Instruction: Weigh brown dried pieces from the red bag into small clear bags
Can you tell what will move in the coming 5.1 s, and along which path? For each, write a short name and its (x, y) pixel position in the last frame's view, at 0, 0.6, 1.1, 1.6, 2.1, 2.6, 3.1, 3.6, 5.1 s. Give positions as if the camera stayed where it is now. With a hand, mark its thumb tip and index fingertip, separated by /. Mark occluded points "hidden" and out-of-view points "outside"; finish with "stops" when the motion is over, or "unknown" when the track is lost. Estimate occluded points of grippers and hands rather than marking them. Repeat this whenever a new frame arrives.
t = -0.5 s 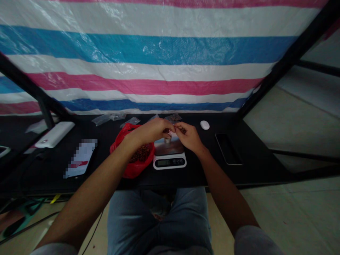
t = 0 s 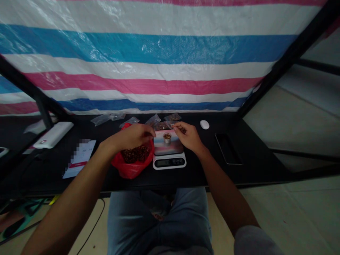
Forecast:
left hand: (153, 138)/(157, 140) (139, 149)/(142, 151) (144, 139)/(150, 141) (166, 135)/(171, 137) (168, 136)/(175, 137) (162, 133)/(167, 135) (132, 152)/(138, 150) (133, 147)/(138, 147) (166, 136)/(171, 137)
right hand: (174, 129)/(171, 129) (173, 130)/(170, 131) (173, 130)/(170, 131) (174, 129)/(171, 130) (174, 129)/(171, 130) (175, 128)/(172, 130) (173, 130)/(171, 130) (174, 130)/(171, 130) (176, 139)/(174, 140)

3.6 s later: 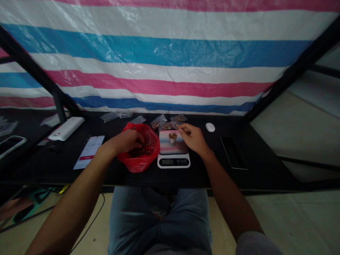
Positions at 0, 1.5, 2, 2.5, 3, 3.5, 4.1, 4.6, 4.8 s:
left hand: (139, 145)/(144, 145) (172, 135)/(176, 137) (173, 135)/(178, 136) (174, 135)/(183, 127) (173, 134)/(181, 125) (146, 145)/(150, 142) (164, 136)/(169, 137) (162, 137)/(166, 139) (160, 139)/(165, 139)
right hand: (180, 130)/(176, 131) (182, 140)/(180, 140) (183, 142)/(180, 144) (175, 135)/(172, 135) (180, 130)/(178, 132) (199, 146)/(200, 143) (181, 132)/(181, 130) (177, 133)/(177, 133) (177, 134)/(176, 133)

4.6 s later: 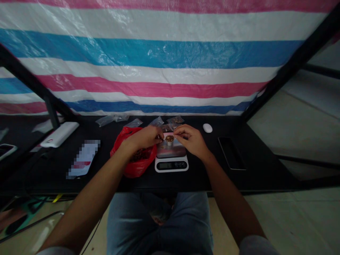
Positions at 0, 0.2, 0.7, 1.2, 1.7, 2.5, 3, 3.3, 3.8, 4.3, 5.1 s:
small white cup: (170, 141) (170, 141) (170, 141) (170, 141) (170, 141) (170, 141) (170, 141) (170, 141) (169, 141) (165, 141) (152, 131)
small clear zip bag: (156, 123) (156, 123) (156, 123) (156, 123) (156, 123) (158, 121) (152, 115) (151, 133) (156, 142) (154, 140) (146, 135)
left hand: (159, 140)/(163, 142) (157, 142)/(163, 142) (156, 143)/(162, 146) (157, 147)/(163, 149) (153, 143)/(160, 145) (164, 127)/(161, 113) (156, 113)/(154, 106) (155, 135)/(157, 122) (159, 146)/(160, 130) (162, 149)/(159, 126) (156, 140)/(150, 120)
right hand: (174, 136)/(173, 135) (174, 136)/(173, 136) (173, 138)/(172, 138) (176, 136)/(173, 136) (176, 135)/(174, 135) (179, 135)/(174, 133) (177, 144)/(170, 134) (171, 145)/(170, 136) (170, 144)/(167, 136) (165, 144)/(161, 137) (153, 134)/(149, 129)

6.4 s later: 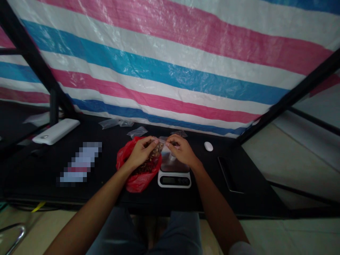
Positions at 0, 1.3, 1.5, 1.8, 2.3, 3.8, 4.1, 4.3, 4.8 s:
red plastic bag: (139, 165) (139, 165) (139, 165) (139, 165) (139, 165) (133, 164) (127, 164) (128, 169) (126, 170)
small clear zip bag: (157, 148) (160, 149) (159, 149) (158, 146) (194, 129) (192, 144) stops
left hand: (160, 140)/(159, 145) (161, 142)/(160, 144) (162, 143)/(161, 145) (158, 140)/(158, 142) (145, 142)/(141, 133) (123, 148)/(126, 143) unknown
right hand: (166, 143)/(167, 145) (164, 144)/(164, 147) (163, 145)/(163, 147) (163, 143)/(165, 146) (197, 130)/(195, 131) (153, 170)/(155, 166) (155, 158)/(157, 160) (159, 160)/(161, 164) (151, 164)/(148, 161)

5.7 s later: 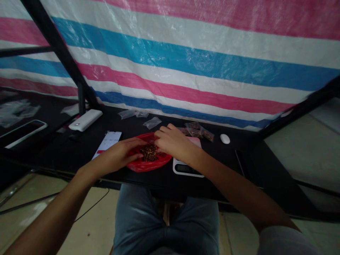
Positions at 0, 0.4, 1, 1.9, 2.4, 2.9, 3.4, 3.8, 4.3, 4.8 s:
left hand: (142, 155)/(148, 144) (142, 172)/(147, 142) (142, 157)/(145, 143) (147, 152)/(149, 150) (147, 149)/(151, 149) (148, 148)/(152, 148) (147, 148)/(148, 150) (152, 148)/(154, 149) (156, 147)/(156, 150) (174, 141)/(176, 143)
right hand: (157, 149)/(158, 146) (163, 163)/(155, 147) (158, 153)/(155, 147) (152, 152)/(151, 150) (153, 151)/(151, 149) (157, 146)/(153, 148) (174, 136)/(170, 137) (187, 141)/(183, 140) (190, 143)/(185, 143) (192, 133)/(189, 135)

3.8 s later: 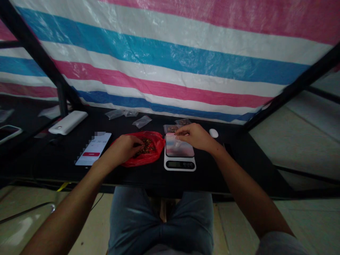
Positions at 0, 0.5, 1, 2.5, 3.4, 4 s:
left hand: (142, 146)/(144, 148) (146, 146)/(147, 148) (163, 138)/(166, 141) (171, 142)/(171, 144) (143, 149)/(147, 147) (146, 147)/(150, 145)
right hand: (177, 137)/(173, 137) (180, 139)/(175, 139) (180, 129)/(178, 131) (188, 131)/(184, 131) (185, 133)/(182, 134) (186, 133)/(183, 136)

